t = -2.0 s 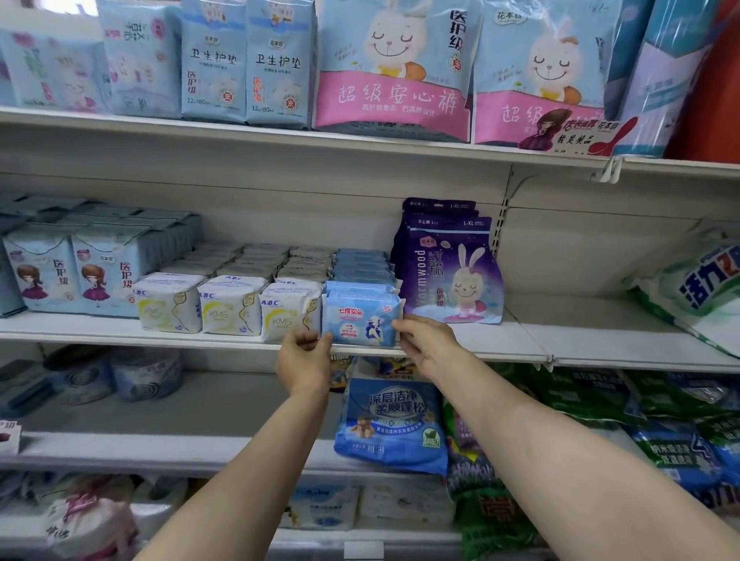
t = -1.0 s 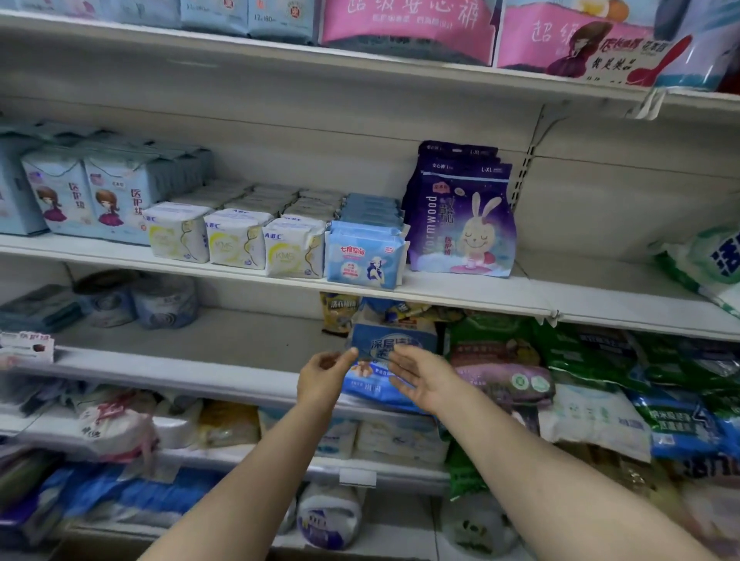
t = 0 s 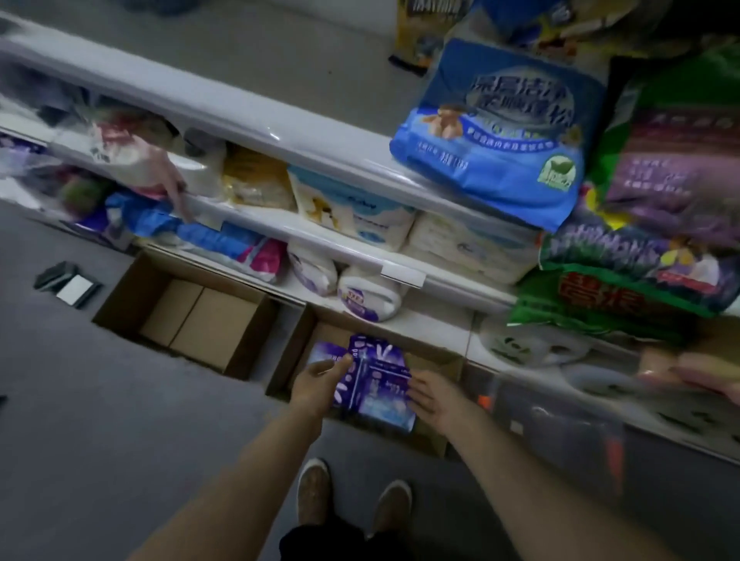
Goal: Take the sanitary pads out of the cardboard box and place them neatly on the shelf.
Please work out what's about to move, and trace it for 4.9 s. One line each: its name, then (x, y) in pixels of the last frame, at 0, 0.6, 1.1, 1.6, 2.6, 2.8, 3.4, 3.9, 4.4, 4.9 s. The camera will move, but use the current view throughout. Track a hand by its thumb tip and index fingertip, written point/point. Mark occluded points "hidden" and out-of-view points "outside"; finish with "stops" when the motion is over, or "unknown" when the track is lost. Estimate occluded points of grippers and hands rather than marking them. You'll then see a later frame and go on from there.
purple sanitary pad pack with rabbit print: (387, 396) (387, 396) (388, 391) (387, 390) (375, 383) (374, 392) (392, 388) (386, 384) stops
left hand: (353, 361)/(348, 374) (361, 385)/(362, 396) (364, 372)/(367, 387) (362, 379)/(369, 388) (364, 377)/(366, 383) (358, 382)/(362, 388) (340, 370)/(350, 383) (342, 370)/(332, 357) (338, 365)/(335, 342) (328, 361)/(321, 351)
right hand: (408, 375)/(406, 376) (409, 409)/(409, 412) (407, 402)/(405, 403) (407, 400)/(404, 401) (392, 382)/(392, 386) (391, 392)/(394, 388) (403, 395)/(403, 390) (398, 391)/(397, 386) stops

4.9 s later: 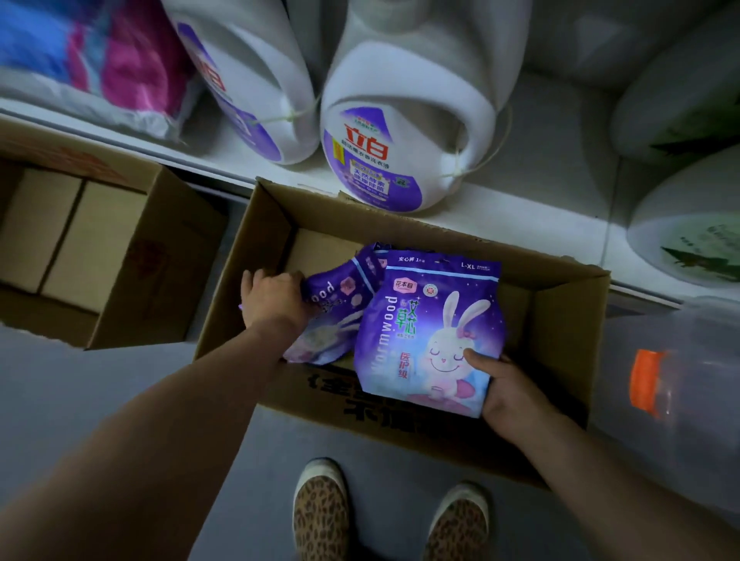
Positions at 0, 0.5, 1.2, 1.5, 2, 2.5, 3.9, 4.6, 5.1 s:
purple sanitary pad pack with rabbit print: (431, 333) (498, 359) hidden hidden hidden hidden hidden hidden hidden
purple sanitary pad pack with rabbit print: (325, 310) (277, 309) hidden hidden hidden hidden hidden hidden hidden
left hand: (319, 301)/(303, 282) (250, 339)/(228, 318) unknown
right hand: (458, 354)/(453, 338) (555, 395)/(529, 351) unknown

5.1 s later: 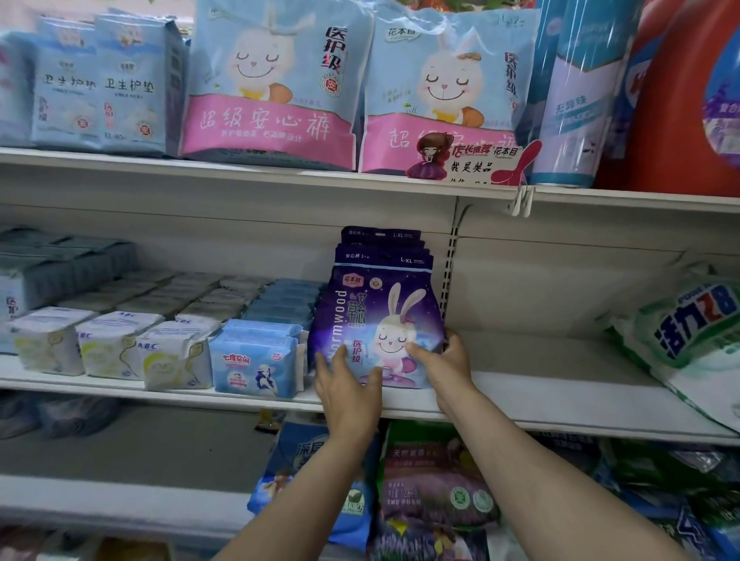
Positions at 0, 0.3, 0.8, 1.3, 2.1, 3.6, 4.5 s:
left hand: (376, 366)/(343, 343) (374, 372)/(338, 349) (367, 392)/(330, 370) (323, 476)/(290, 450) outside outside outside
right hand: (406, 347)/(426, 330) (408, 350)/(426, 336) (429, 369)/(455, 355) (400, 478)/(417, 462) outside outside outside

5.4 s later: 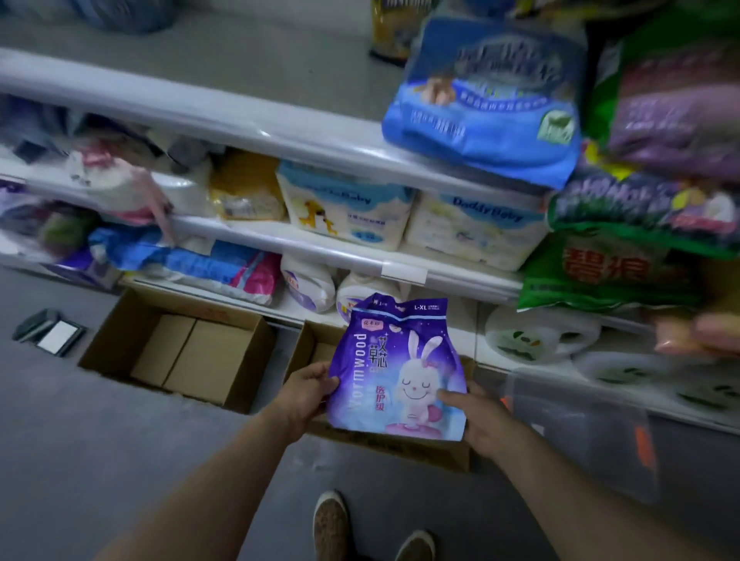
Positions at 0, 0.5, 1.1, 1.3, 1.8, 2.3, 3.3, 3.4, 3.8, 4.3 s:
purple sanitary pad pack with rabbit print: (399, 370) (445, 280) outside outside hidden hidden outside outside outside outside
left hand: (338, 383)/(347, 377) (379, 298)/(358, 290) (507, 46)/(459, 5) outside unknown
right hand: (431, 398)/(434, 385) (501, 324)/(504, 298) outside outside outside outside outside outside outside outside

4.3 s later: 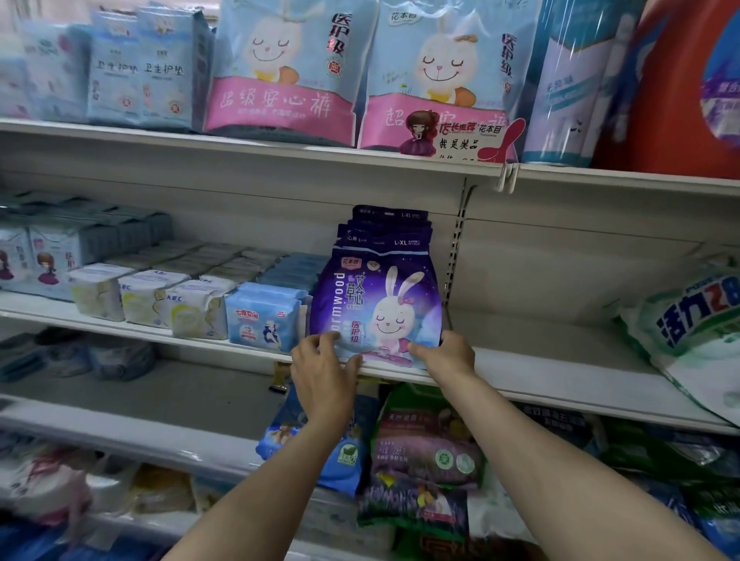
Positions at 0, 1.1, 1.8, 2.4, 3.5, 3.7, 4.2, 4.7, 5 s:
left hand: (358, 358)/(335, 337) (346, 369)/(313, 350) (352, 362)/(321, 342) (348, 366)/(315, 346) (233, 348)/(195, 322) (210, 341)/(174, 311) (203, 341)/(177, 306) (192, 343)/(173, 308) (205, 346)/(184, 311)
right hand: (407, 345)/(420, 342) (420, 336)/(431, 335) (429, 348)/(433, 347) (429, 341)/(437, 341) (326, 325)/(341, 319) (286, 322)/(313, 318) (272, 325)/(305, 320) (265, 327)/(295, 323) (276, 331)/(312, 328)

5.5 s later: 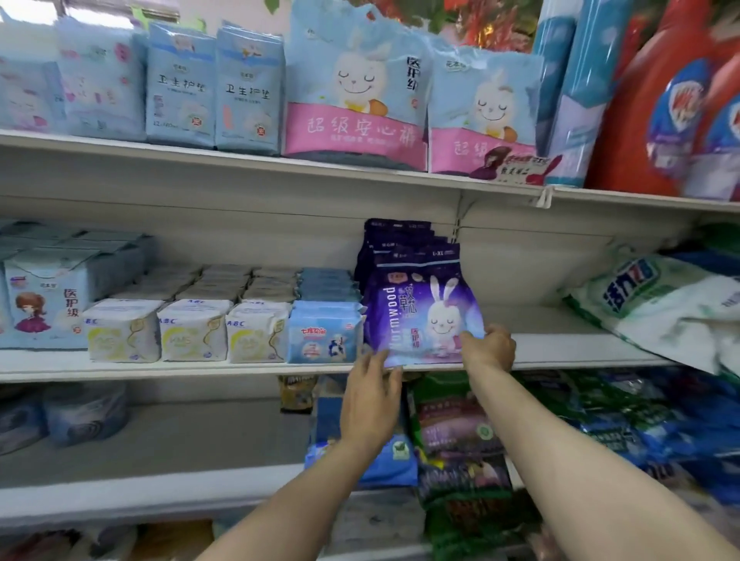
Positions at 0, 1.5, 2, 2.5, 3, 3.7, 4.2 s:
left hand: (396, 367)/(386, 347) (410, 361)/(398, 346) (348, 355)/(312, 337) (339, 352)/(297, 339) (407, 353)/(387, 333) (426, 357)/(393, 340) (424, 360)/(392, 342)
right hand: (463, 333)/(479, 331) (470, 344)/(468, 342) (469, 343)/(470, 341) (471, 341)/(467, 340) (475, 331)/(474, 327) (474, 341)/(472, 337) (469, 336)/(469, 332)

